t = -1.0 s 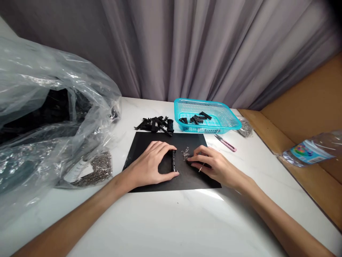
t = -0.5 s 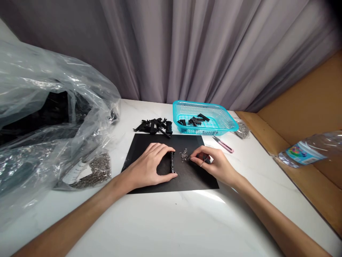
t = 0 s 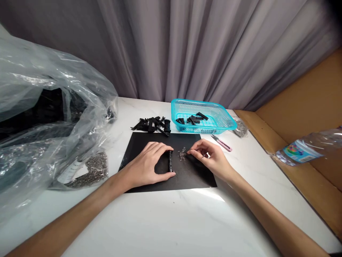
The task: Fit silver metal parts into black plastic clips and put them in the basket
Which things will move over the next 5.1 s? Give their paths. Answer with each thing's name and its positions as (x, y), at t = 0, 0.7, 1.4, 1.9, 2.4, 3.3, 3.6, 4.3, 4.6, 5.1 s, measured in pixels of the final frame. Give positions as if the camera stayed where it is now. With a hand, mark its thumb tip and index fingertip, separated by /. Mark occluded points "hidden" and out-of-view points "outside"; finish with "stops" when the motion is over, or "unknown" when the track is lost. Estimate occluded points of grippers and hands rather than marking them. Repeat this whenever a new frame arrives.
black plastic clip: (170, 161) (175, 166) (177, 170) stops
small silver metal part: (187, 153) (184, 155) (178, 156) hidden hidden hidden hidden hidden hidden hidden
thin silver metal pin: (204, 154) (200, 156) (191, 172) (187, 174) (188, 174) hidden hidden (187, 169) (188, 169) (187, 175)
left hand: (175, 174)/(175, 153) (180, 180)/(178, 157) (181, 185)/(179, 160) (182, 185)/(178, 162) (183, 185)/(178, 163) (183, 183)/(178, 162) stops
right hand: (191, 151)/(192, 152) (188, 157)/(186, 156) (186, 160)/(178, 158) (185, 158)/(176, 149) (184, 158)/(176, 155) (185, 156)/(181, 158) (184, 156)/(182, 158) (184, 157)/(182, 161) stops

